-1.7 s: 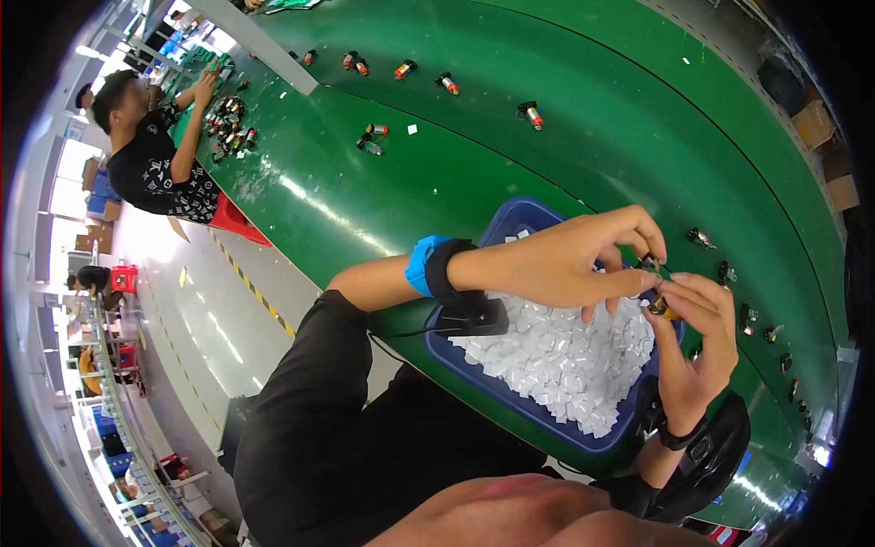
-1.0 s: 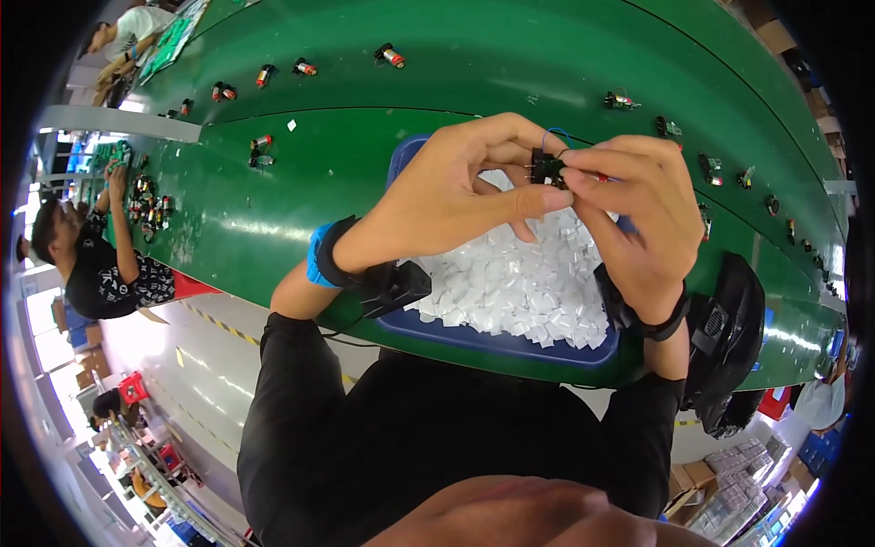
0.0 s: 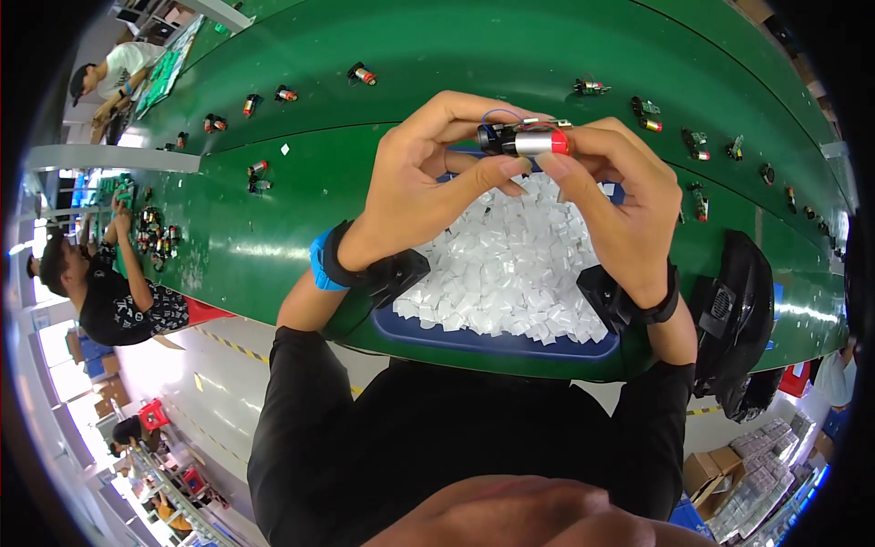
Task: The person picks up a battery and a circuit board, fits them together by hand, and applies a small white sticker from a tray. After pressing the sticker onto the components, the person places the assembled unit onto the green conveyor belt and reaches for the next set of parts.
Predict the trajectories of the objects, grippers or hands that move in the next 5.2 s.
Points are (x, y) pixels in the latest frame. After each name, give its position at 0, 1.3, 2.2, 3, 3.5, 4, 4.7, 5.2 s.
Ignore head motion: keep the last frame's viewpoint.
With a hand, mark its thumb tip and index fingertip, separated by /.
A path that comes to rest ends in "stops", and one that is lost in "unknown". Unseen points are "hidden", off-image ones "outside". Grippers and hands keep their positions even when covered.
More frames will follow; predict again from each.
battery and circuit board unit: (524, 138) (431, 76) (375, 93) stops
battery and circuit board unit: (589, 88) (589, 88) (516, 148) (536, 125) (556, 133) (527, 117) (552, 166) (544, 171)
left hand: (516, 161)/(520, 111) (447, 92)/(435, 86) (520, 159)/(507, 143) (526, 158)/(511, 131) (534, 171)/(516, 128) (523, 154)/(513, 131) (519, 178)/(514, 151) (529, 223)/(521, 165)
right hand: (546, 171)/(554, 144) (510, 231)/(522, 224) (548, 154)/(550, 139) (562, 167)/(572, 142) (577, 153)/(587, 144) (584, 161)/(583, 152) (551, 183)/(566, 158) (557, 186)/(567, 156)

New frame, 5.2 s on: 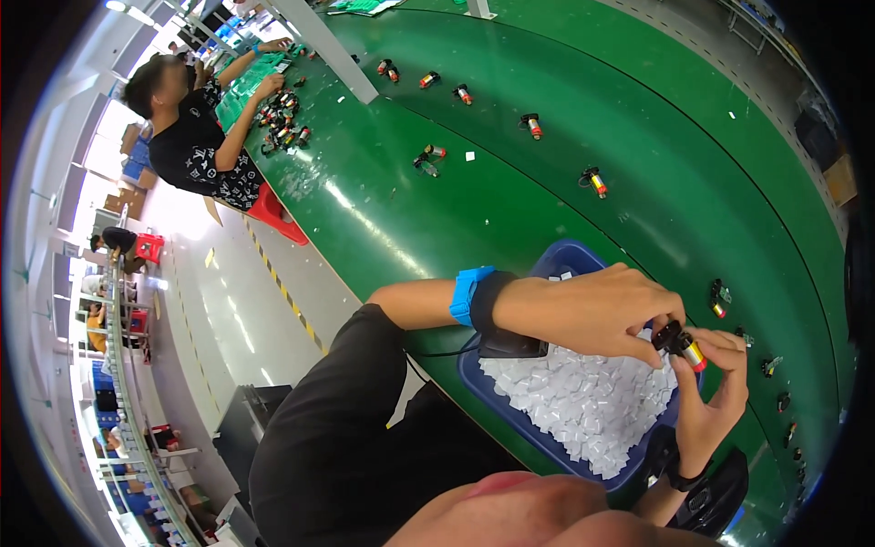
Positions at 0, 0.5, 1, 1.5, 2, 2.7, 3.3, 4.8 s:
battery and circuit board unit: (682, 346) (685, 341) (679, 345) (670, 337) (678, 340) (679, 339) (619, 300) (627, 195)
left hand: (649, 373)/(669, 330) (666, 359)/(674, 316) (673, 357)/(687, 326) (659, 357)/(676, 338) (676, 368)/(689, 347) (666, 349)/(697, 315) (654, 344)/(685, 313) (671, 211)/(665, 180)
right hand: (677, 357)/(701, 346) (680, 359)/(702, 348) (680, 370)/(696, 358) (678, 360)/(683, 352) (684, 356)/(690, 351) (690, 363)/(717, 342) (680, 361)/(720, 342) (622, 382)/(632, 356)

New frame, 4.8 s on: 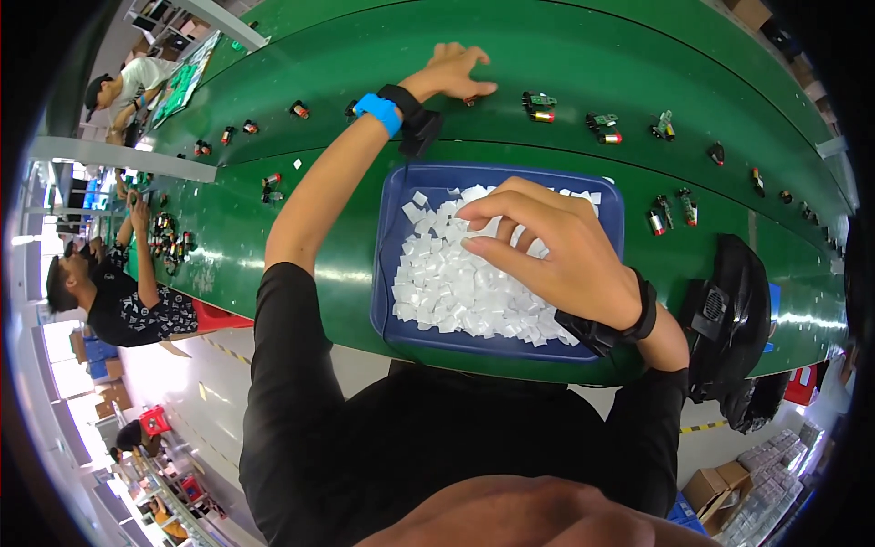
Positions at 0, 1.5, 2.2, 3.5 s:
battery and circuit board unit: (540, 107) (507, 134) (501, 143) (518, 180)
left hand: (493, 79)/(473, 58) (488, 157)/(501, 145) (481, 156)/(486, 141) (500, 156)/(509, 164)
right hand: (484, 246)/(472, 217) (536, 167)/(536, 155) (559, 156)/(549, 121) (545, 196)/(539, 165)

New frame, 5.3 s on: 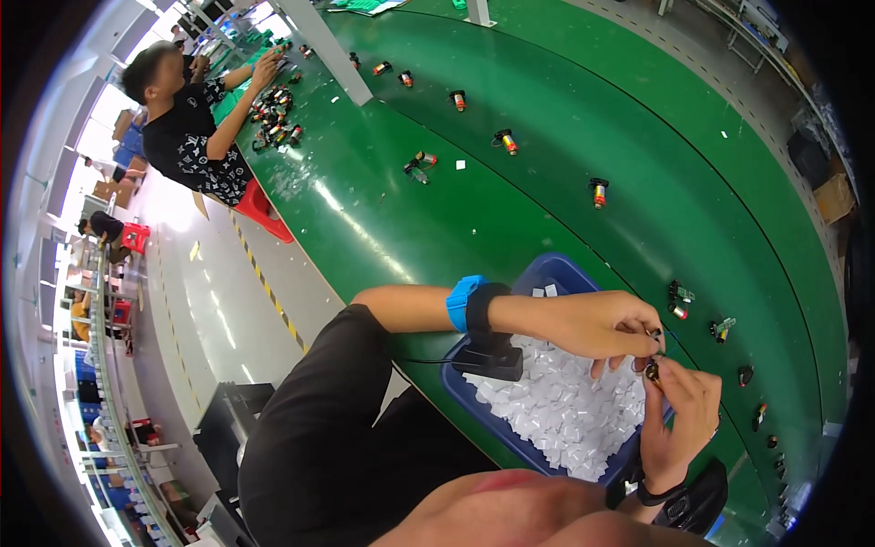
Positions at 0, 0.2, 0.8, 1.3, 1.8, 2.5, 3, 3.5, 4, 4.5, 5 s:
battery and circuit board unit: (652, 358) (646, 351) (640, 313) (631, 329) (634, 333) (615, 219) stops
battery and circuit board unit: (680, 299) (680, 299) (680, 299) (680, 299) (680, 299) (680, 299) (664, 280) (668, 325) (668, 317) (671, 317) (655, 332)
left hand: (653, 349)/(647, 354) (643, 364)/(647, 351) (651, 338)/(667, 307) (638, 357)/(674, 322) (637, 353)/(672, 331) (638, 241)/(634, 216) (659, 290)/(667, 269) (655, 324)/(661, 298) (644, 337)/(649, 321) (643, 343)/(644, 320) (625, 341)/(639, 319)
right hand: (647, 379)/(660, 365) (652, 379)/(662, 367) (664, 363)/(683, 350) (667, 369)/(671, 345) (668, 362)/(661, 345) (596, 394)/(608, 373) (673, 338)/(688, 328) (666, 353)/(673, 353) (664, 348)/(679, 336) (659, 359)/(671, 354) (661, 351)/(682, 330)

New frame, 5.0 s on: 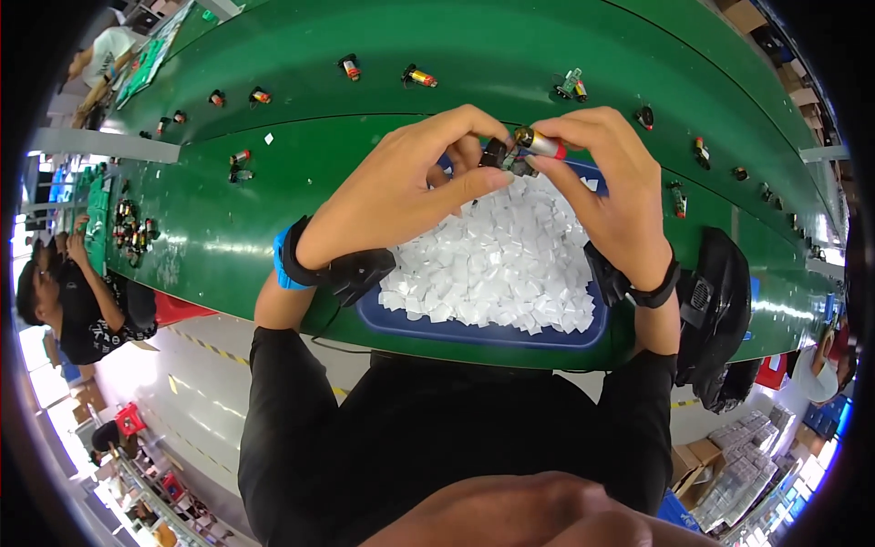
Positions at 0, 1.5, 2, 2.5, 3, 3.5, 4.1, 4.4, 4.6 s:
battery and circuit board unit: (526, 148) (559, 163) (548, 169) (537, 156) (486, 96) (444, 55) stops
battery and circuit board unit: (570, 86) (570, 86) (570, 86) (570, 86) (570, 86) (514, 84) (518, 147) (524, 151) (530, 141)
left hand: (499, 177)/(502, 147) (525, 186)/(536, 133) (515, 178)/(540, 138) (519, 155)/(527, 156) (482, 62)/(458, 43) (527, 103)/(515, 89) (486, 107)/(496, 121) (506, 128)/(516, 129) (510, 154)/(519, 115)
right hand: (553, 162)/(555, 125) (564, 186)/(602, 147) (569, 182)/(605, 144) (555, 177)/(559, 141) (504, 235)/(507, 198) (564, 145)/(575, 126) (563, 181)/(559, 168) (558, 195)/(551, 181) (555, 180)/(554, 164)

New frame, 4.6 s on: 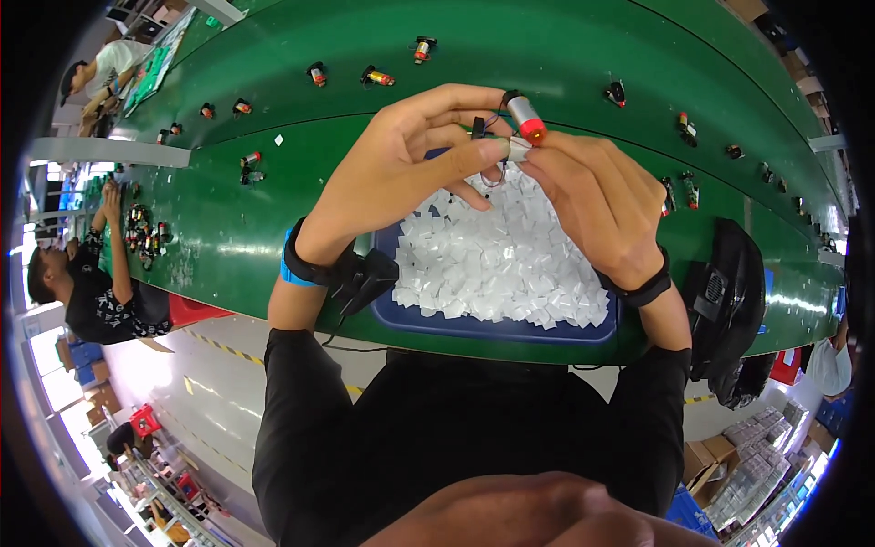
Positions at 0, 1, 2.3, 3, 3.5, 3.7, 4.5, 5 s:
battery and circuit board unit: (517, 127) (535, 150) (489, 164) (528, 195) (493, 162) (490, 162) (539, 143) (576, 156)
left hand: (494, 140)/(505, 102) (504, 148)/(508, 116) (494, 178)/(525, 139) (517, 199)/(526, 177) (507, 166)/(525, 147) (499, 176)/(525, 147) (514, 165)/(521, 110) (507, 168)/(513, 119)
right hand: (546, 165)/(541, 148) (550, 164)/(551, 130) (544, 182)/(536, 170) (546, 176)/(546, 156) (544, 183)/(535, 169) (546, 188)/(535, 171) (539, 173)/(560, 130) (532, 177)/(533, 149)

